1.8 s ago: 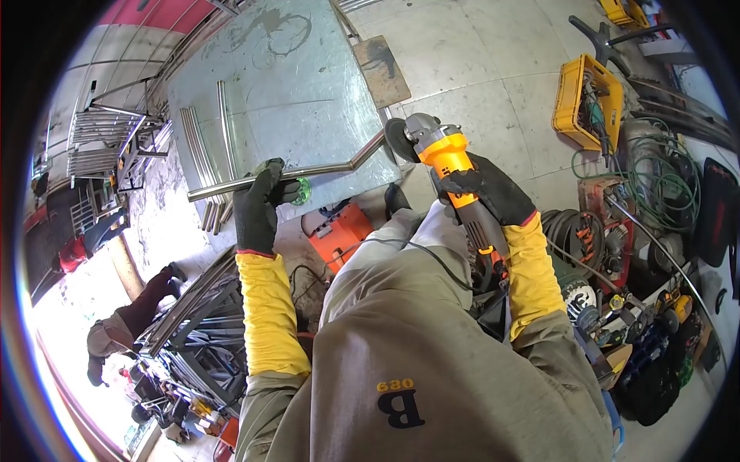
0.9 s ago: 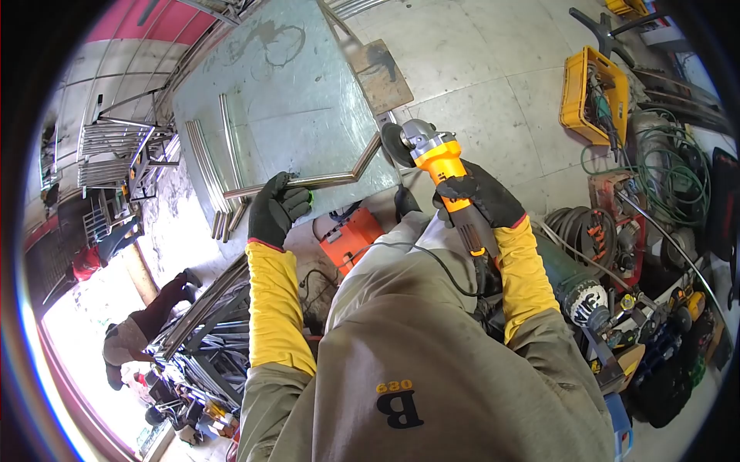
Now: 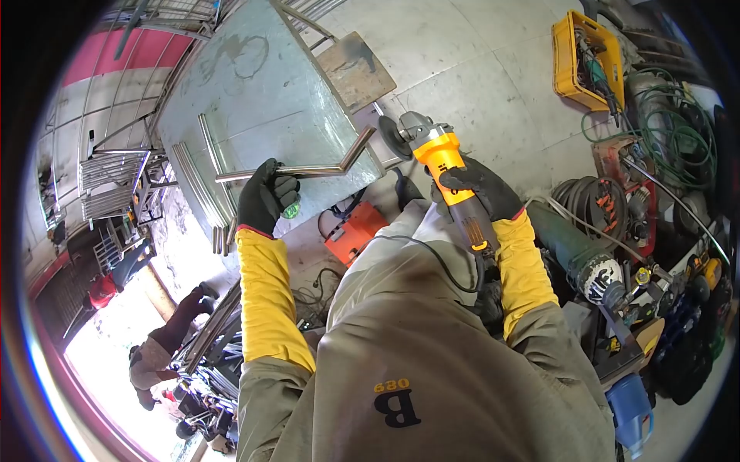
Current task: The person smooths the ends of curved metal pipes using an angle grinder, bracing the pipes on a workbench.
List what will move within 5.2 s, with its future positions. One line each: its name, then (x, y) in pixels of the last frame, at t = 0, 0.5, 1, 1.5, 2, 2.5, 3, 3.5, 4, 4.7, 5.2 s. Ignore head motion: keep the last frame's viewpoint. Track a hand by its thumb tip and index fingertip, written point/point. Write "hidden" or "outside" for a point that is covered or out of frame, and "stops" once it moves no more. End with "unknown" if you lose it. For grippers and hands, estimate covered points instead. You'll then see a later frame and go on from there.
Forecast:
yellow angle grinder: (445, 165) (442, 166) (507, 141) (557, 79) (542, 66) (546, 68) (542, 71) (540, 78) (544, 75) (519, 110) (541, 158)
bent steel pipe: (301, 171) (302, 170) (258, 197) (238, 247) (244, 278) (204, 281) (194, 348) (213, 340) (237, 318) (210, 227) (189, 189)
left hand: (270, 160)/(277, 168) (269, 160)/(277, 166) (224, 205)/(237, 197) (209, 268)/(216, 246) (227, 320)/(219, 296) (211, 353)/(193, 340) (201, 352)/(182, 323) (216, 332)/(206, 312) (207, 326)/(207, 301) (196, 208)/(189, 203) (218, 183)/(201, 179)
right hand: (448, 176)/(437, 173) (437, 180)/(431, 176) (506, 151)/(487, 134) (558, 94)/(519, 52) (546, 80)/(503, 42) (550, 90)/(511, 50) (546, 82)/(513, 53) (549, 88)/(512, 65) (546, 69)/(520, 57) (522, 95)/(504, 90) (542, 153)/(528, 147)

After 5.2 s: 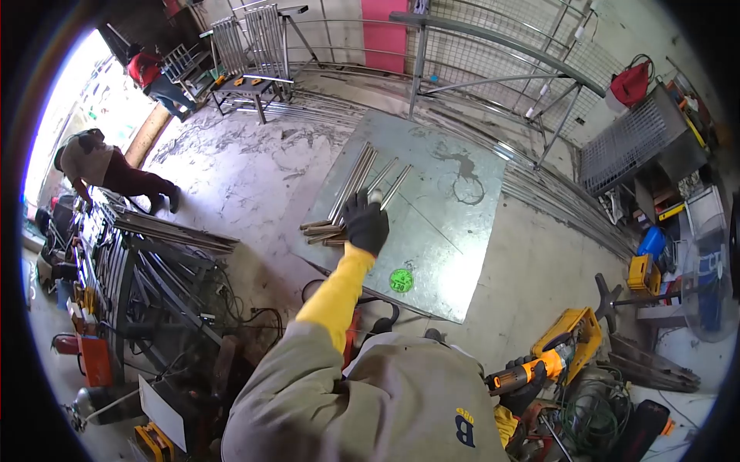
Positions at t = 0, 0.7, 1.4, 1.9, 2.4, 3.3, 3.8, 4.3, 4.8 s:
yellow angle grinder: (536, 368) (544, 352) (546, 361) (546, 359) (542, 365) (540, 347) (546, 351) (540, 352) (534, 358)
bent steel pipe: (370, 191) (362, 199) (353, 210) (359, 193) (356, 202) stops
bent steel pipe: (387, 198) (396, 227) (396, 227) (396, 227) (397, 231) (397, 232) (398, 235) (389, 224) (386, 215)
left hand: (382, 214)/(379, 197) (348, 229)/(345, 216) (349, 240)/(324, 217) (354, 218)/(337, 201) (413, 272)/(406, 256) (412, 274)/(406, 257) (377, 276)/(360, 258) (357, 269)/(352, 255) (305, 247)/(302, 231)
right hand: (540, 366)/(533, 361) (547, 348)/(543, 339) (549, 357)/(541, 353) (549, 357)/(544, 349) (546, 363)/(541, 354) (543, 345)/(538, 332) (549, 346)/(544, 335) (543, 348)/(540, 337) (537, 354)/(532, 345)

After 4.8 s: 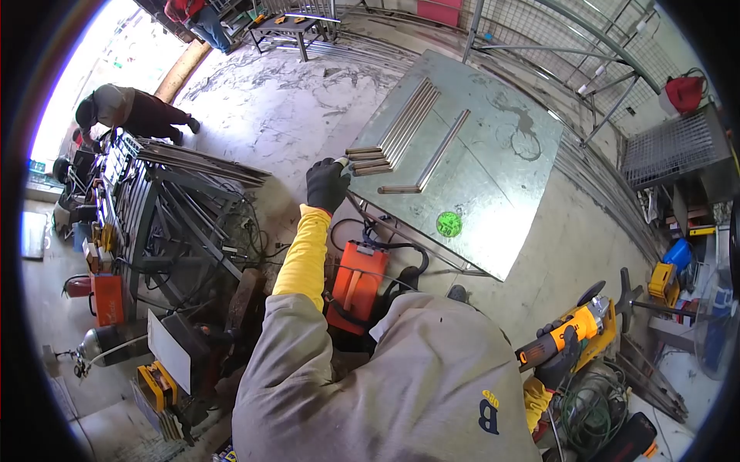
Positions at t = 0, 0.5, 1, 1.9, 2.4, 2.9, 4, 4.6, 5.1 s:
yellow angle grinder: (568, 334) (566, 340) (566, 342) (574, 345) (574, 353) (595, 338) (530, 304) stops
bent steel pipe: (402, 134) (404, 134) (410, 131) (472, 201) (462, 204) (482, 209) (489, 250) (498, 250) (491, 248)
left hand: (347, 177)/(345, 161) (356, 177)/(354, 162) (366, 161)/(365, 148) (509, 253)/(515, 243) (462, 172)/(439, 187) (467, 186)/(466, 190) (444, 260)/(449, 257) (454, 268)/(458, 261) (453, 259)/(453, 255)
right hand: (571, 330)/(567, 320) (569, 338)/(563, 330) (570, 339)/(567, 327) (573, 344)/(570, 335) (575, 350)/(572, 341) (596, 335)/(591, 327) (519, 321)/(534, 303) stops

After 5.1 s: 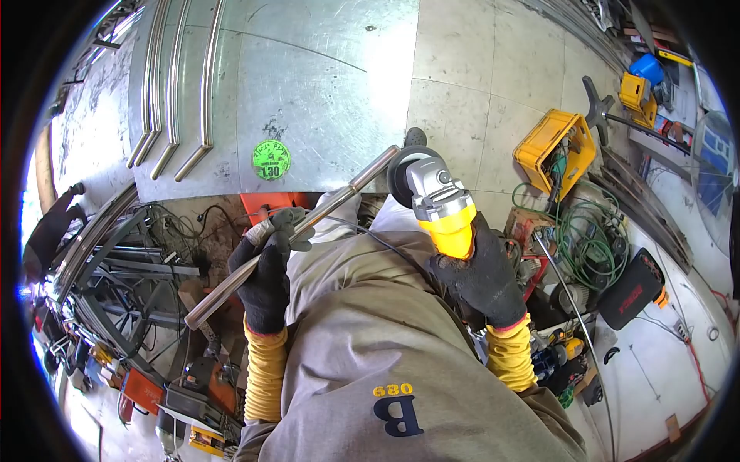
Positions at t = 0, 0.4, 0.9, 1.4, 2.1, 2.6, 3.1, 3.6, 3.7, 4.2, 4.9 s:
bent steel pipe: (296, 231) (294, 226) (293, 227) (292, 228) (290, 225) (304, 237) (312, 240) (316, 230) (316, 228) (325, 216) (329, 215)
left hand: (279, 236)/(285, 217) (272, 231)/(280, 215) (268, 230)/(279, 214) (270, 230)/(283, 215) (273, 229)/(282, 216) (295, 254)/(297, 229) (310, 260)/(309, 235) (309, 253)/(311, 232) (314, 250)/(313, 235) (320, 246)/(328, 242) (319, 246)/(332, 242)
right hand: (432, 255)/(454, 220) (432, 254)/(454, 218) (432, 255)/(453, 220) (431, 255)/(452, 219) (434, 253)/(451, 213) (441, 263)/(455, 222) (433, 262)/(449, 222) (435, 272)/(446, 229) (437, 273)/(446, 233) (437, 272)/(445, 231) (446, 266)/(454, 228)

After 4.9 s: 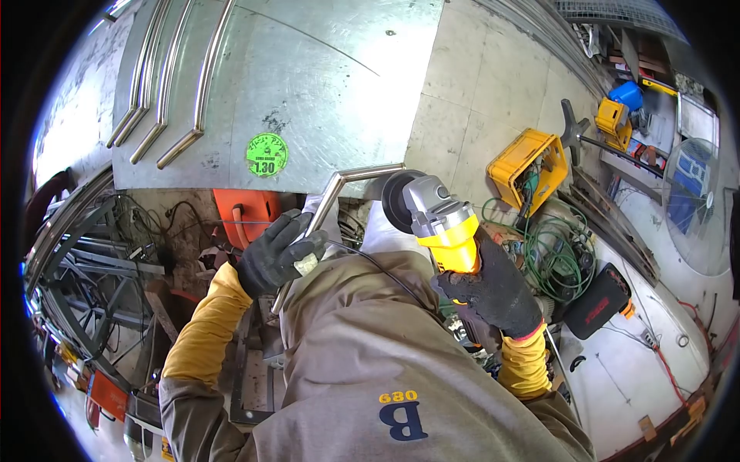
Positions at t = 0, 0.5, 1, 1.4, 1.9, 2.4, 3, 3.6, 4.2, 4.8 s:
left hand: (305, 251)/(321, 247) (304, 257)/(320, 245) (303, 257)/(322, 245) (306, 257)/(322, 248) (310, 260)/(318, 251) (313, 265)/(320, 249) (313, 266)/(321, 253) (310, 271)/(318, 263) (312, 268)/(320, 261) (314, 269)/(322, 252)

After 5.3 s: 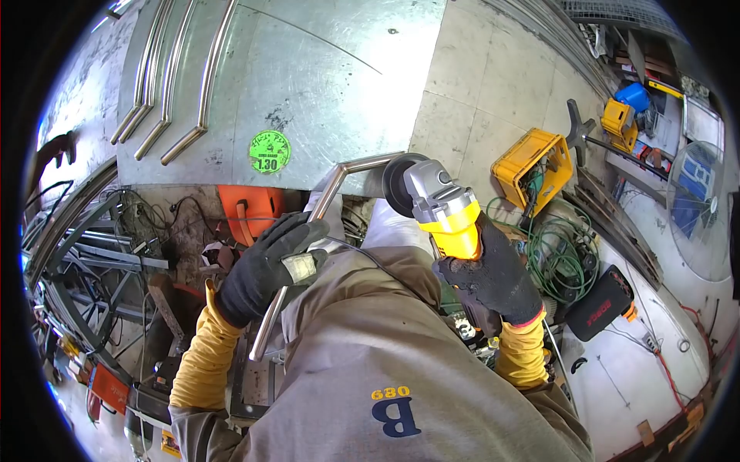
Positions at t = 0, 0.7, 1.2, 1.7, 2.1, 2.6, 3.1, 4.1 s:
yellow angle grinder: (450, 223) (450, 226) (451, 228) (455, 228) (452, 220) (453, 220) (451, 220) (462, 236)
bent steel pipe: (310, 228) (299, 227) (300, 227) (306, 228) (314, 226) (312, 227) (293, 226) (285, 214)
left hand: (314, 264)/(321, 238) (299, 267)/(310, 242) (301, 267)/(306, 239) (310, 265)/(319, 239) (316, 262)/(326, 251) (314, 263)/(325, 248) (295, 254)/(309, 230) (269, 245)/(283, 219)

